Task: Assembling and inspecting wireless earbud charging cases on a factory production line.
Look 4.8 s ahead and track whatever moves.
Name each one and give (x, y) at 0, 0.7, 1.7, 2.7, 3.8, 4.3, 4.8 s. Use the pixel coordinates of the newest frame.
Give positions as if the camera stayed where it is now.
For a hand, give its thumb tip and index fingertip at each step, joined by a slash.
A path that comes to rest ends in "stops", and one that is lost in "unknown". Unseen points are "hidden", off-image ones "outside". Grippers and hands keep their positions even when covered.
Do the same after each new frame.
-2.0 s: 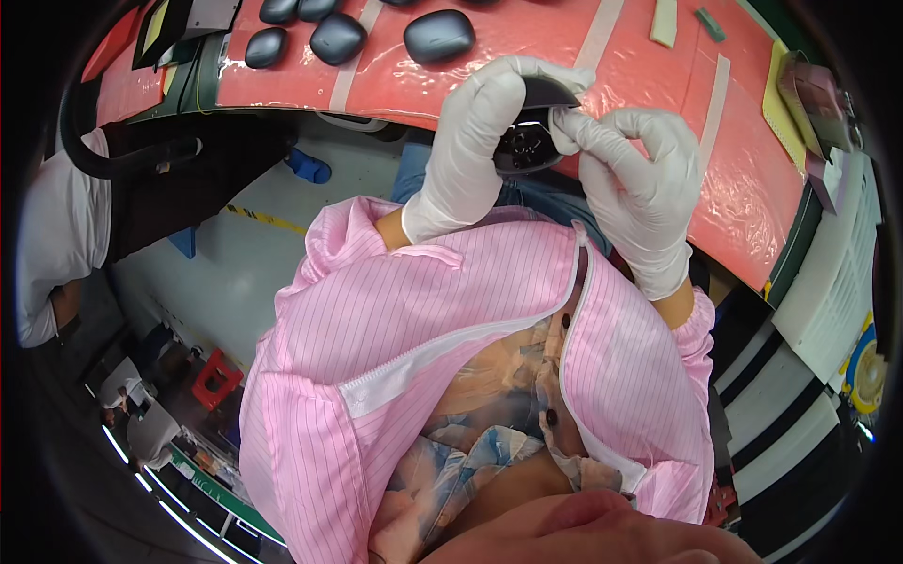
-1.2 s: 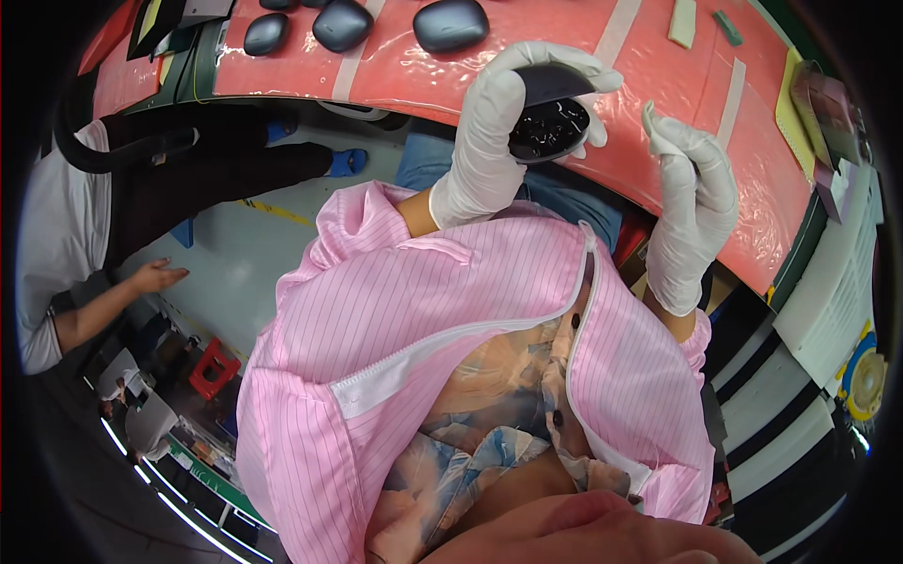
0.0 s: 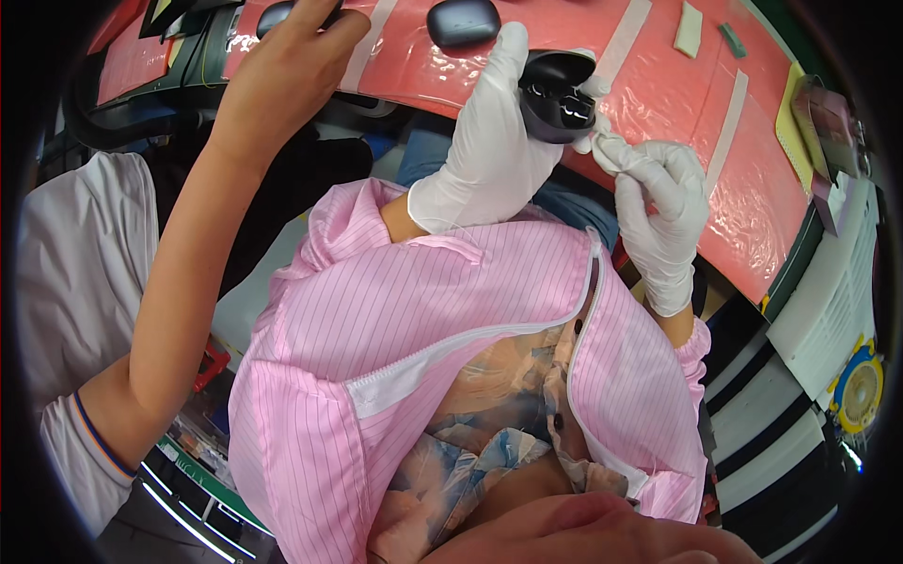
dark gray earbud charging case: (557, 97) (550, 72) (543, 68) (543, 100) (566, 108) (601, 129) (618, 152)
white wiping cloth: (610, 149) (564, 121) (563, 115) (602, 168) (676, 116) (714, 133) (714, 133)
left hand: (496, 29)/(590, 65) (525, 53)/(560, 44) (521, 56)/(530, 26) (481, 21)/(592, 69) (523, 45)/(597, 99) (587, 109)/(626, 127) (606, 210)/(618, 156)
right hand: (630, 167)/(616, 149) (581, 143)/(562, 122) (561, 130)/(558, 117) (630, 177)/(606, 160) (691, 135)/(686, 102) (603, 173)/(631, 87) (686, 138)/(642, 105)

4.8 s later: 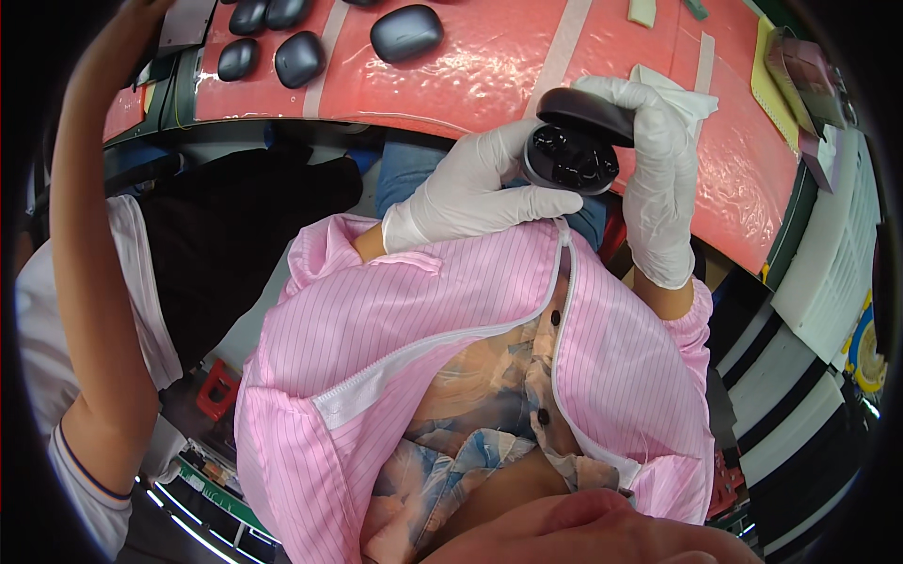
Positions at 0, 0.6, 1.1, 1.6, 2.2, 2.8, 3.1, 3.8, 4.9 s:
dark gray earbud charging case: (577, 141) (570, 133) (574, 122) (579, 133) (583, 123) (573, 120) (561, 117) (776, 174) (778, 173)
dark gray earbud charging case: hidden hidden hidden hidden hidden hidden hidden outside (629, 92)
white wiping cloth: (677, 103) (677, 103) (677, 103) (677, 103) (677, 103) (657, 97) (600, 97) (667, 94) (667, 94)
left hand: (573, 202)/(581, 144) (564, 150)/(589, 152) (556, 116)/(592, 154) (586, 163)/(596, 157) (521, 68)/(585, 121) (581, 173)/(548, 32) (567, 164)/(540, 30) outside (632, 129)/(614, 86)
right hand: (643, 114)/(594, 87) (597, 169)/(592, 85) (566, 166)/(588, 72) (574, 179)/(595, 80) (578, 165)/(597, 80) (661, 123)/(662, 96) (626, 130)/(614, 102) (779, 176)/(788, 168) (702, 101)/(655, 51)

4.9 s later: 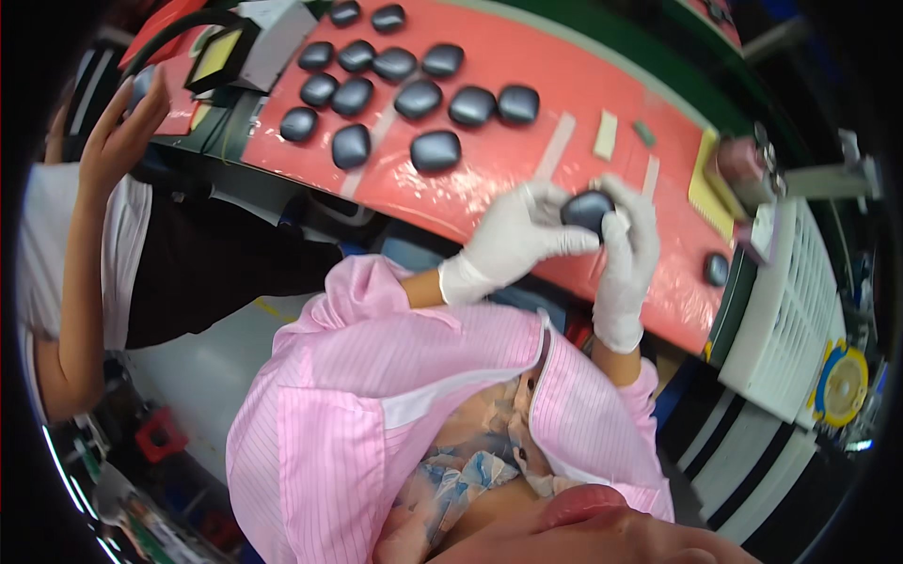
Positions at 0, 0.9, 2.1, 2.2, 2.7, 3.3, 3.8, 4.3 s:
dark gray earbud charging case: (587, 214) (428, 268) (281, 226) (313, 231) (509, 214) stops
white wiping cloth: (619, 224) (619, 224) (619, 224) (613, 206) (603, 210) stops
left hand: (587, 241)/(578, 211) (428, 230)/(464, 218) (254, 203)/(301, 194) (284, 198)/(352, 205) (510, 165)/(551, 216) (519, 173)/(556, 223) (521, 178)/(557, 227) (518, 168)/(555, 218)
right hand: (635, 215)/(608, 184) (447, 220)/(440, 216) (651, 208)/(651, 188) (645, 208)/(648, 191) (606, 218)/(602, 197) unknown

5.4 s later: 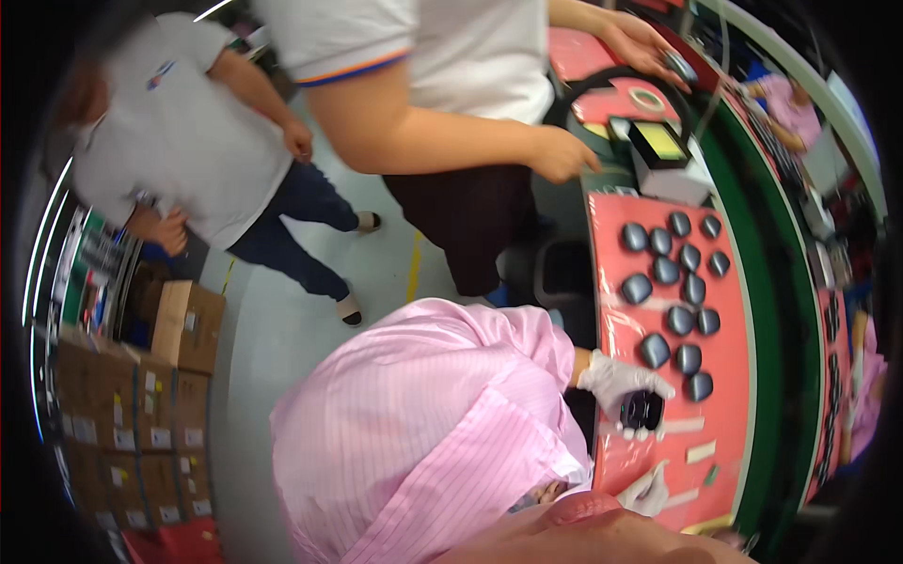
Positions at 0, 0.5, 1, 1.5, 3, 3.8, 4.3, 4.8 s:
dark gray earbud charging case: (641, 410) (636, 418) (634, 413) (630, 424) (549, 199) (605, 245) (638, 422) (650, 428)
white wiping cloth: (657, 472) (660, 490) (651, 474) (650, 477) (650, 480) (653, 470) (651, 485) (636, 436)
left hand: (670, 398)/(657, 431) (669, 402)/(647, 447) (666, 399)/(642, 445) (647, 415)/(635, 452) (534, 178)/(553, 191) (615, 210)/(637, 260) (667, 396)/(655, 432) (681, 392)/(671, 436)
right hand: (652, 476)/(664, 466) (655, 489)/(665, 482) (643, 477)/(657, 468) (641, 481)/(654, 472) (643, 483)/(653, 476) (645, 475)/(656, 467) (647, 483)/(656, 477) (636, 459)/(645, 443)

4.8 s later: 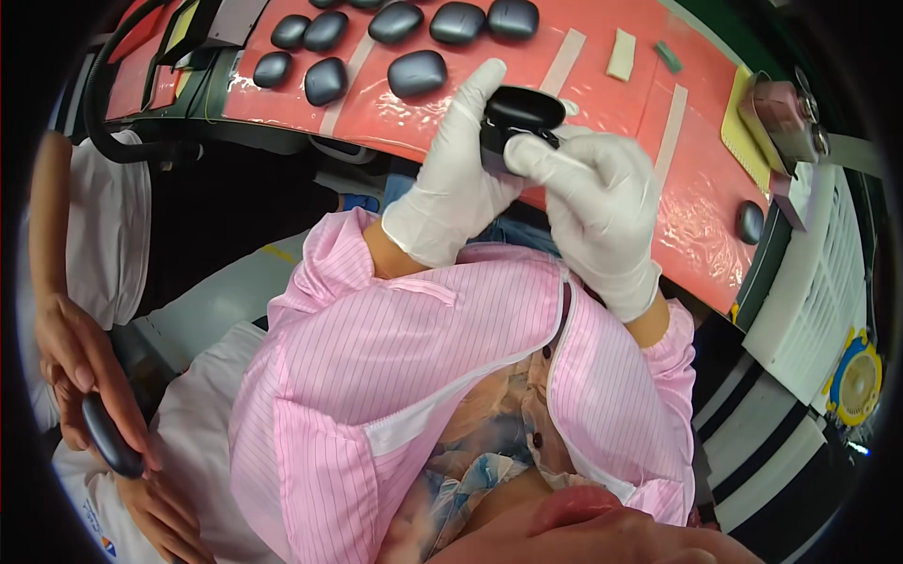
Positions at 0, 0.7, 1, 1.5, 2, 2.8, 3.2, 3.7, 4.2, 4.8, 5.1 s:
dark gray earbud charging case: (519, 130) (497, 145) (500, 157) (505, 162) (505, 149) (510, 148) (525, 128) (495, 126) (494, 127) (507, 126) (502, 110)
white wiping cloth: (523, 155) (560, 138) (534, 156) (553, 162) (567, 162) (769, 123) (808, 104) (518, 132) (534, 134) (507, 143) (499, 151)
left hand: (479, 59)/(555, 97) (472, 84)/(546, 121) (471, 100)/(533, 128) (449, 109)/(547, 120) (445, 101)/(536, 107) (453, 97)/(537, 109) (477, 81)/(554, 87) (443, 103)/(517, 82) (430, 81)/(529, 80) (411, 82)/(534, 80) (423, 89)/(521, 61)
right hand: (563, 169)/(537, 154) (573, 165)/(559, 138) (565, 172)/(538, 158) (584, 176)/(567, 154) (568, 198)/(551, 174) (760, 137)/(763, 115) (804, 120)/(798, 98) (540, 154)/(525, 126) (573, 156)/(555, 136) (542, 164)/(509, 142) (535, 160)/(518, 148)

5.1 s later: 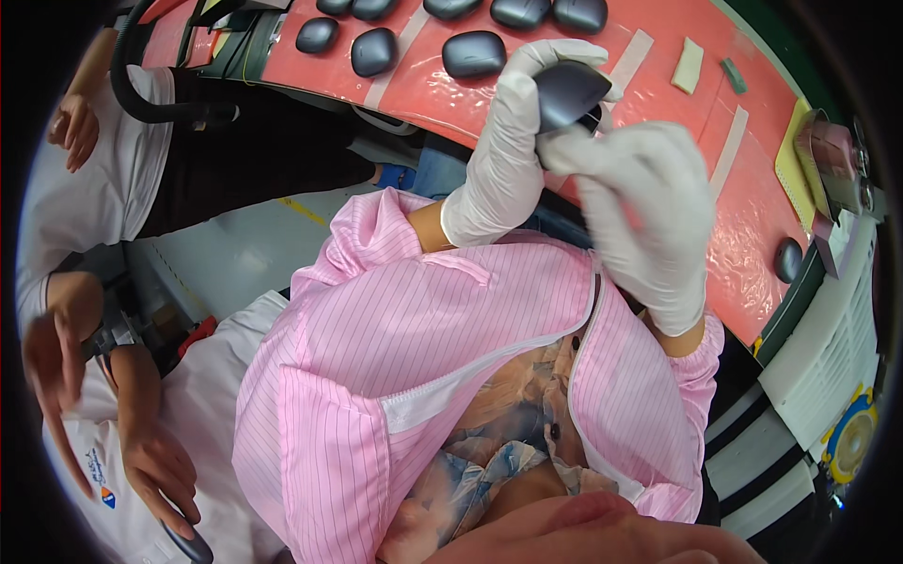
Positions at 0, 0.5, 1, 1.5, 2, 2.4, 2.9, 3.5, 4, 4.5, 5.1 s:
dark gray earbud charging case: (570, 107) (535, 86) (553, 100) (541, 93) (572, 104) (535, 133) (526, 119) (545, 141) (537, 143) (543, 121) (534, 99)
white wiping cloth: (560, 149) (571, 112) (581, 130) (580, 123) (715, 128) (673, 136) (630, 133) (598, 139) (635, 141) (535, 164) (590, 124)
left hand: (491, 74)/(591, 57) (455, 27)/(569, 50) (484, 27)/(588, 69) (521, 32)/(566, 56) (522, 16)/(625, 88) (483, 43)/(597, 102) (464, 42)/(592, 96) (510, 92)/(592, 98) (495, 130)/(586, 87) (497, 120)/(579, 74) (474, 43)/(548, 60)
right hand: (595, 165)/(581, 150) (601, 147)/(567, 111) (596, 159)/(573, 130) (577, 153)/(583, 139) (706, 150)/(709, 122) (665, 145)/(667, 120) (613, 169)/(619, 135) (616, 167)/(597, 143) (643, 159)/(635, 134) (570, 172)/(560, 155) (620, 139)/(603, 111)

